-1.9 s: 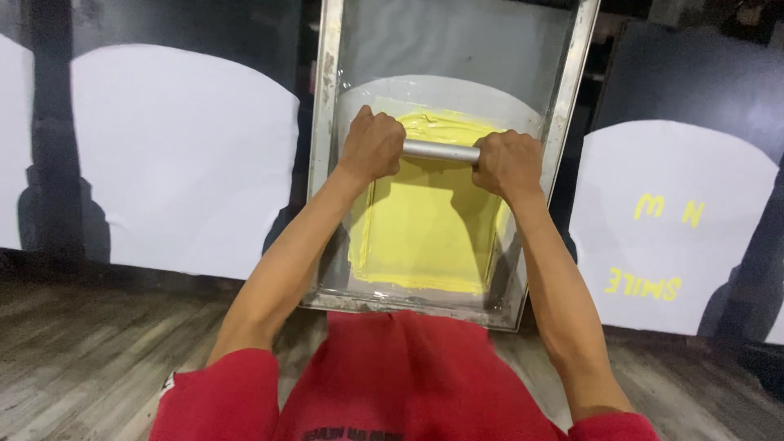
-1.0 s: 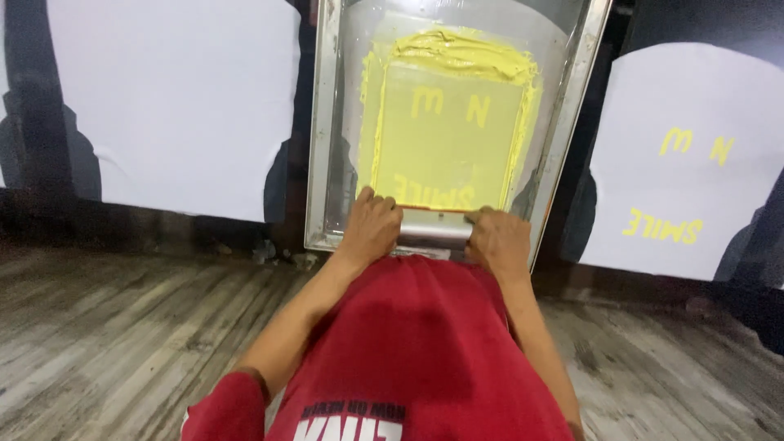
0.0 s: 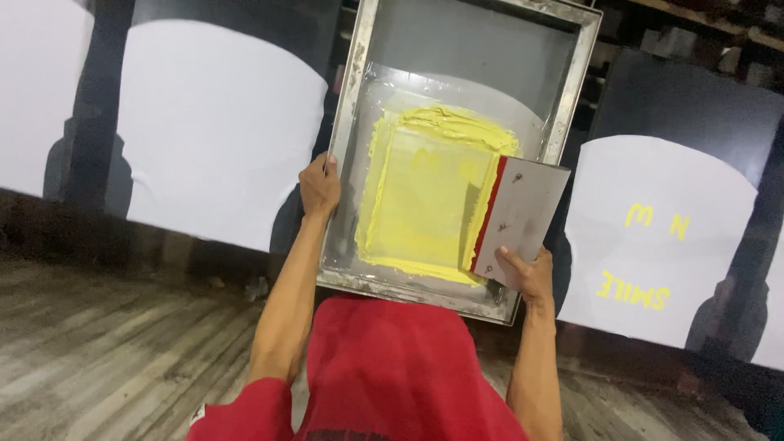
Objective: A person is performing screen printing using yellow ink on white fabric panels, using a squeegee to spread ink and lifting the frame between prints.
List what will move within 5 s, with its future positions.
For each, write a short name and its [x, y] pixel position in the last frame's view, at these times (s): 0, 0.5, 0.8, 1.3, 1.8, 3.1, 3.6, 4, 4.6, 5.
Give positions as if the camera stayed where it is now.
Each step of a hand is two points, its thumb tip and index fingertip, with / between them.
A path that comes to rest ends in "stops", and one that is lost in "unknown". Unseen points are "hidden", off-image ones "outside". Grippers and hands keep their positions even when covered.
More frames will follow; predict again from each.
metal squeegee with red blade: [519, 222] [525, 229] [519, 226] [530, 223] [489, 181] [435, 229] [443, 164] [428, 235] [441, 203] [441, 175]
left hand: [330, 157]/[332, 156] [343, 169]/[331, 156] [338, 160]/[328, 144] [345, 161]/[330, 148] [340, 145]/[331, 149] [390, 226]/[387, 224] [393, 166]/[396, 161] [385, 239]/[388, 232] [395, 201]/[394, 198] [394, 175]/[395, 172]
right hand: [499, 240]/[508, 236] [496, 257]/[509, 248] [491, 249]/[503, 248] [498, 243]/[511, 251] [505, 219]/[510, 207] [476, 245]/[474, 245] [485, 180]/[481, 174] [466, 252]/[459, 241] [475, 224]/[481, 217] [478, 191]/[474, 178]

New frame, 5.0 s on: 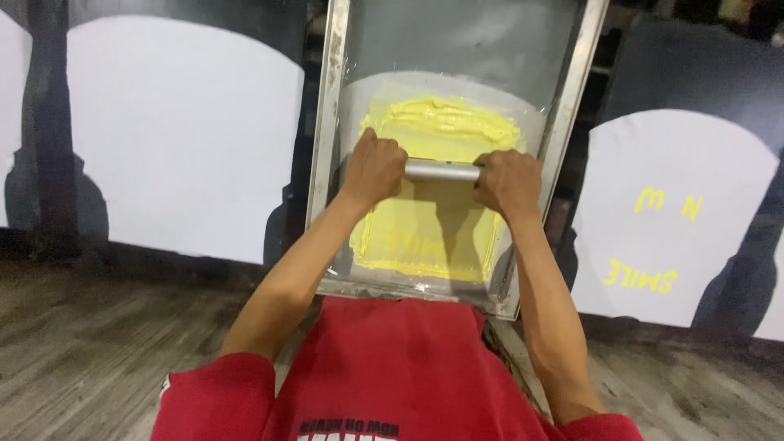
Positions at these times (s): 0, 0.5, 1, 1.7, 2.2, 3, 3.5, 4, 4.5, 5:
metal squeegee with red blade: [441, 170] [420, 274] [446, 135] [426, 248] [437, 226] [437, 214] [424, 275] [487, 247] [516, 231] [537, 227]
left hand: [390, 175]/[392, 170] [377, 274]/[379, 269] [395, 138]/[397, 129] [381, 252]/[384, 246] [385, 226]/[383, 225] [390, 217]/[392, 209] [380, 276]/[382, 268] [320, 195]/[307, 179] [312, 168]/[319, 173] [326, 176]/[319, 158]
right hand: [482, 186]/[477, 171] [465, 281]/[452, 275] [487, 157]/[483, 143] [465, 263]/[462, 253] [475, 247]/[479, 238] [467, 236]/[474, 217] [460, 289]/[462, 278] [485, 282]/[510, 244] [492, 260]/[507, 236] [503, 251]/[515, 251]

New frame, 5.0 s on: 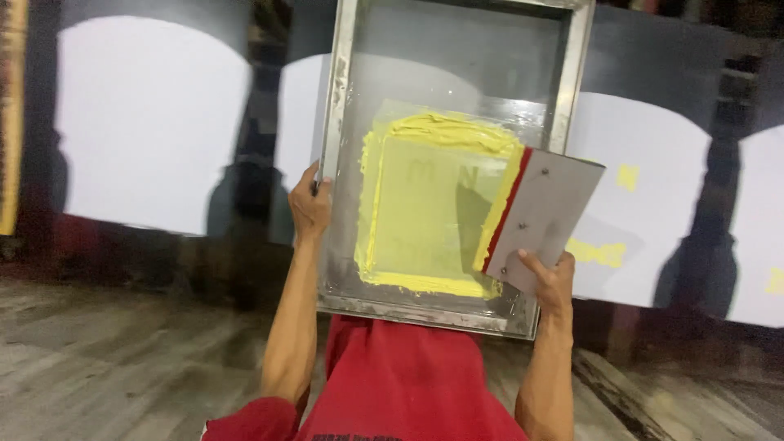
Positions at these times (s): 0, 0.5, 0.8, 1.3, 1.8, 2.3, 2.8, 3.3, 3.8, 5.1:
metal squeegee with red blade: [541, 222] [543, 229] [543, 225] [505, 195] [371, 219] [378, 218] [444, 179] [448, 160] [441, 271] [434, 273]
left hand: [328, 180]/[322, 165] [327, 183]/[318, 164] [329, 175]/[319, 164] [334, 139]/[321, 116] [372, 259]/[359, 257] [381, 257]/[370, 257] [393, 199]/[391, 193] [396, 165]/[393, 157] [394, 272]/[395, 277] [383, 271]/[387, 266]
right hand: [508, 248]/[521, 249] [508, 251]/[526, 260] [508, 242]/[524, 243] [520, 234]/[525, 229] [387, 177]/[389, 178] [382, 172]/[393, 174] [497, 183]/[488, 174] [499, 173]/[492, 164] [493, 283]/[485, 268] [467, 297]/[471, 272]

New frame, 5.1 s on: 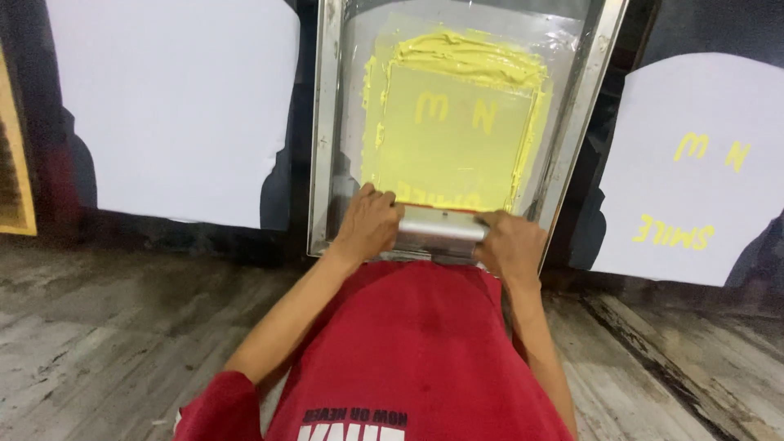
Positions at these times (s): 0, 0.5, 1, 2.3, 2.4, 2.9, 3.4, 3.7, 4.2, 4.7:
metal squeegee with red blade: [441, 225] [469, 120] [463, 112] [468, 77] [466, 95] [439, 226] [464, 86] [458, 105] [442, 203] [438, 234]
left hand: [388, 223]/[392, 218] [404, 121]/[407, 110] [399, 113]/[400, 109] [408, 81]/[407, 68] [404, 97]/[404, 88] [390, 219]/[392, 222] [405, 83]/[405, 76] [399, 103]/[397, 104] [390, 200]/[392, 199] [393, 230]/[394, 217]
right hand: [475, 250]/[480, 225] [510, 141]/[512, 123] [505, 136]/[508, 113] [517, 103]/[515, 82] [511, 117]/[511, 95] [482, 251]/[480, 224] [510, 113]/[508, 94] [504, 125]/[508, 108] [483, 224]/[483, 208] [482, 249]/[481, 235]

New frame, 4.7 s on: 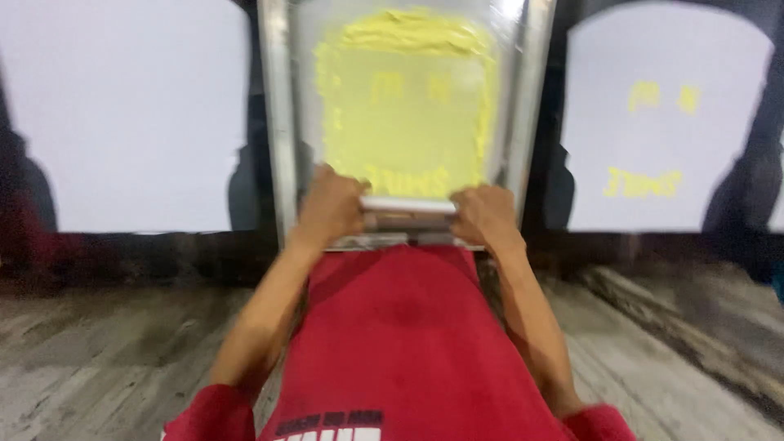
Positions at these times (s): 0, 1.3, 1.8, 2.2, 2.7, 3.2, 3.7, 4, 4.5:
metal squeegee with red blade: [409, 213] [517, 142] [532, 136] [509, 127] [413, 61] [420, 125] [420, 194] [419, 46] [417, 115]
metal screen printing frame: [409, 64] [411, 81] [413, 82] [405, 67] [412, 62] stops
left hand: [363, 213]/[362, 200] [284, 122]/[273, 115] [281, 117]/[264, 108] [279, 106]/[268, 96] [376, 97]/[367, 31] [369, 124]/[366, 130] [365, 209]/[365, 195] [363, 50]/[362, 46] [359, 126]/[360, 118]
right hand: [455, 222]/[453, 209] [488, 181]/[504, 163] [501, 177]/[515, 172] [475, 164]/[491, 163] [472, 71]/[461, 58] [461, 151]/[461, 129] [469, 207]/[461, 189] [461, 72]/[464, 47] [454, 138]/[458, 115]

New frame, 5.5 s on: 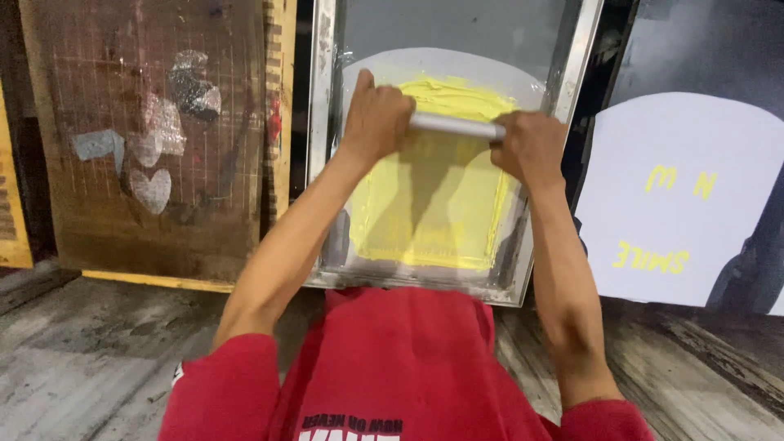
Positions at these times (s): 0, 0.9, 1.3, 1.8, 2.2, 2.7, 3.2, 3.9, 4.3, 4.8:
metal squeegee with red blade: [454, 126] [429, 269] [455, 113] [445, 167] [428, 252] [449, 143] [442, 162] [427, 266] [447, 209] [452, 134]
left hand: [383, 109]/[392, 130] [380, 270]/[382, 267] [385, 104]/[392, 118] [388, 170]/[390, 164] [380, 256]/[382, 247] [395, 144]/[393, 142] [386, 165]/[388, 160] [380, 270]/[380, 264] [393, 219]/[389, 204] [400, 127]/[402, 127]
right hand: [507, 140]/[499, 136] [470, 291]/[463, 269] [514, 136]/[503, 129] [485, 188]/[483, 169] [464, 279]/[467, 255] [489, 165]/[490, 144] [481, 187]/[483, 161] [466, 286]/[463, 268] [490, 233]/[492, 213] [494, 152]/[493, 137]

